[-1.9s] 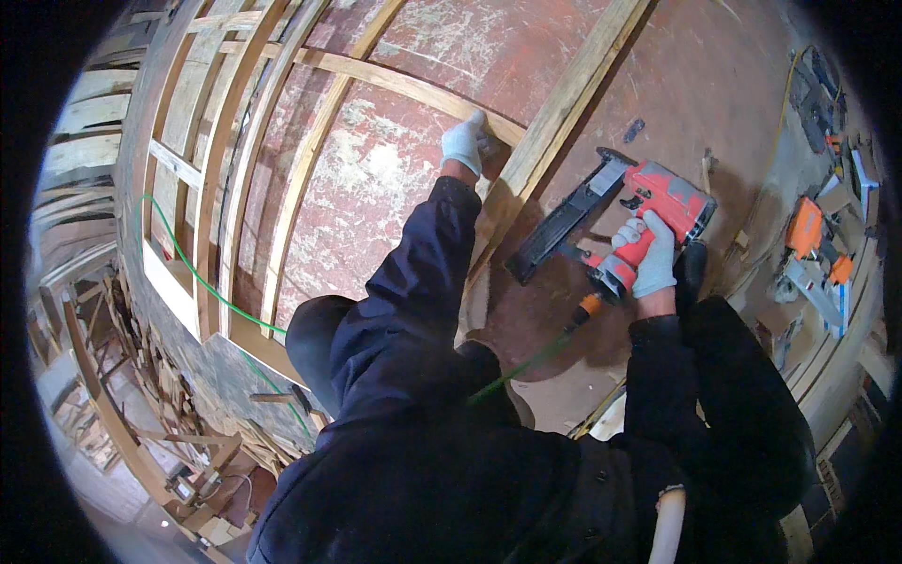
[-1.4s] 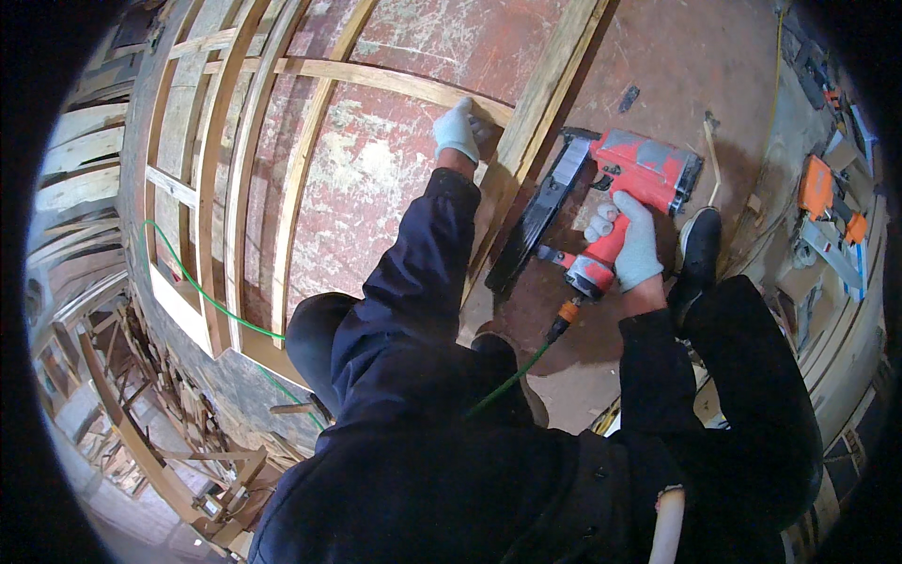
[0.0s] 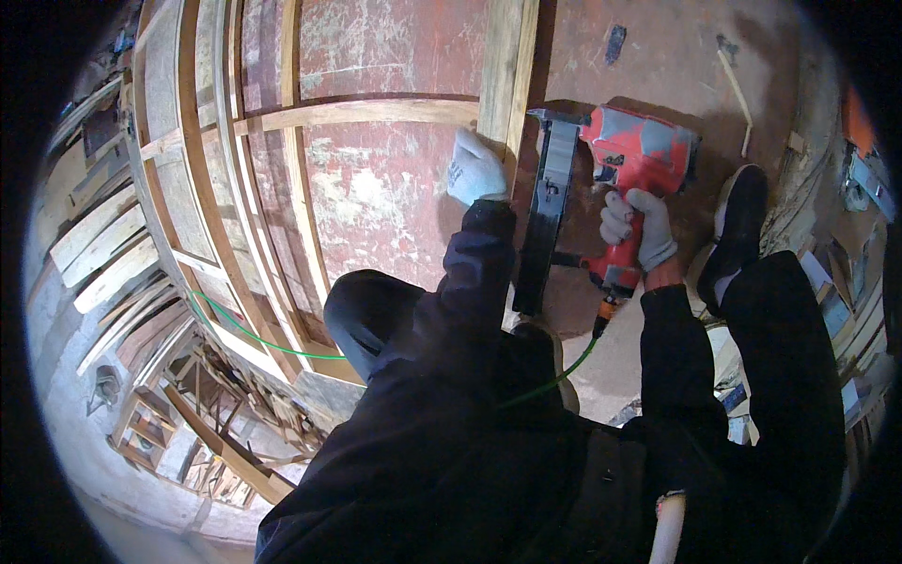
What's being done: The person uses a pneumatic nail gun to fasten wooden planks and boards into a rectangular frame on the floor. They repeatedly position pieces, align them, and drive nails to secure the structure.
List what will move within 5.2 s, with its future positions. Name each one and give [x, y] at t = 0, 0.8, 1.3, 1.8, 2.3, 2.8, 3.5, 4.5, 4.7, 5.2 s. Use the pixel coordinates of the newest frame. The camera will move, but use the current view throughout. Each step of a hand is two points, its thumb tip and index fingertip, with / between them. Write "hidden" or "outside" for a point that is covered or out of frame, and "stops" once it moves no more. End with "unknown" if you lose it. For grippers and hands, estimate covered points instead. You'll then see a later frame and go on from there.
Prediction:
red pneumatic nail gun: [623, 166] [619, 178] [620, 176] [620, 176] [626, 172] [632, 146] [563, 165] [632, 157] [634, 169] [616, 179]
left hand: [469, 129]/[474, 133] [457, 128]/[464, 128] [393, 123]/[418, 113] [394, 124]/[420, 113] [402, 113]/[426, 108] [411, 109]/[437, 107] [421, 119]/[437, 114] [414, 125]/[430, 125] [410, 128]/[424, 125] [411, 129]/[421, 135]
right hand: [635, 189]/[634, 213] [627, 197]/[626, 219] [626, 198]/[624, 220] [628, 197]/[621, 216] [634, 188]/[615, 198] [614, 206]/[621, 218] [560, 208]/[572, 208] [639, 183]/[632, 202] [643, 189]/[604, 173] [628, 197]/[592, 190]

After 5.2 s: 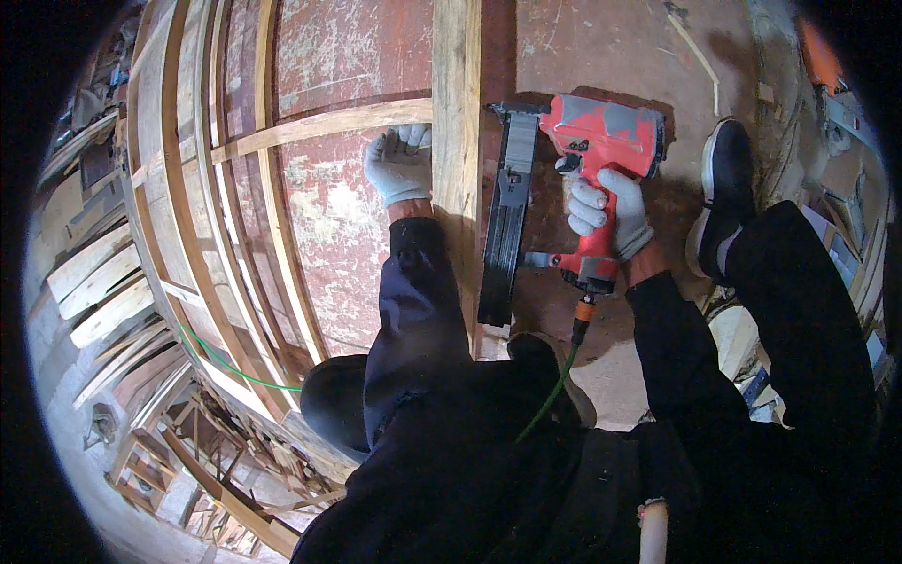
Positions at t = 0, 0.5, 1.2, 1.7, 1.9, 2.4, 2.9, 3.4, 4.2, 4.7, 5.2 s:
red pneumatic nail gun: [592, 152] [592, 155] [645, 53] hidden hidden outside outside outside outside hidden hidden
left hand: [381, 136]/[391, 140] [381, 136]/[391, 137] [392, 66]/[404, 72] [481, 18]/[450, 28] [479, 23]/[459, 37] outside/[458, 15] outside outside outside outside outside
right hand: [607, 169]/[569, 168] [608, 172]/[566, 169] [657, 66]/[620, 66] unknown

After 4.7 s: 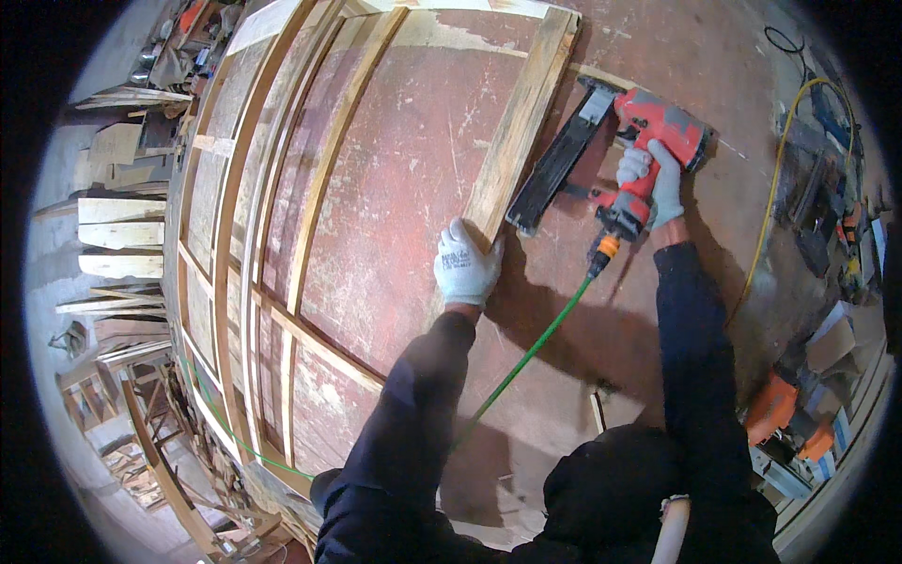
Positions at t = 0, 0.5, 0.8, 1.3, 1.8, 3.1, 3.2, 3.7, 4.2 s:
red pneumatic nail gun: [643, 133] [633, 116] [631, 120] [614, 187] [614, 190] [623, 165] [622, 165] stops
left hand: [498, 239]/[464, 227] [500, 240]/[466, 227] [500, 240]/[467, 228] [498, 240]/[465, 225] [498, 240]/[466, 224] [492, 257]/[455, 230] [490, 240]/[459, 214] [539, 72]/[535, 64] [545, 59]/[539, 65]
right hand: [650, 139]/[651, 163] [640, 119]/[642, 139] [639, 121]/[642, 143] [622, 201]/[596, 197] [623, 202]/[622, 225] [618, 181]/[613, 193] [617, 181]/[611, 195] [609, 185]/[601, 193] [611, 188]/[601, 188]

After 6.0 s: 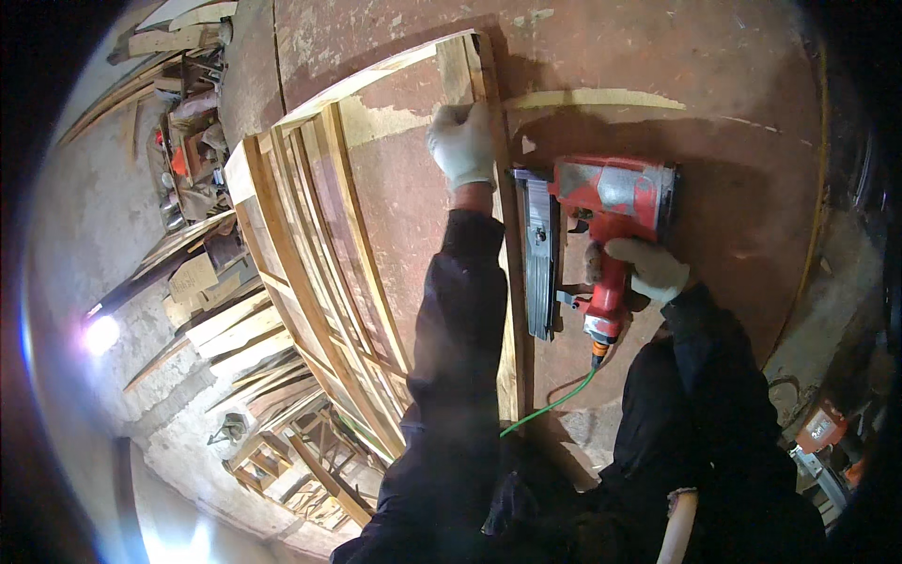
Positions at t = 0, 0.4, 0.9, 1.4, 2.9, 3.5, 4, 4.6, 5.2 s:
red pneumatic nail gun: [603, 211] [603, 212] [603, 212] [620, 185] [598, 83] [600, 76] [612, 135] [607, 164] [606, 171]
left hand: [483, 105]/[481, 115] [517, 123]/[508, 118] [525, 124]/[519, 120] [510, 199]/[463, 181] [505, 201]/[461, 179] [507, 201]/[461, 180] [508, 196]/[460, 177] [521, 264]/[468, 249] [527, 260]/[472, 247]
right hand: [609, 251]/[595, 246] [612, 251]/[595, 243] [612, 253]/[593, 240] [619, 218]/[625, 239] [603, 89]/[607, 112] [607, 85]/[610, 105] [623, 144]/[633, 170] [622, 179]/[630, 208] [618, 183]/[600, 192]

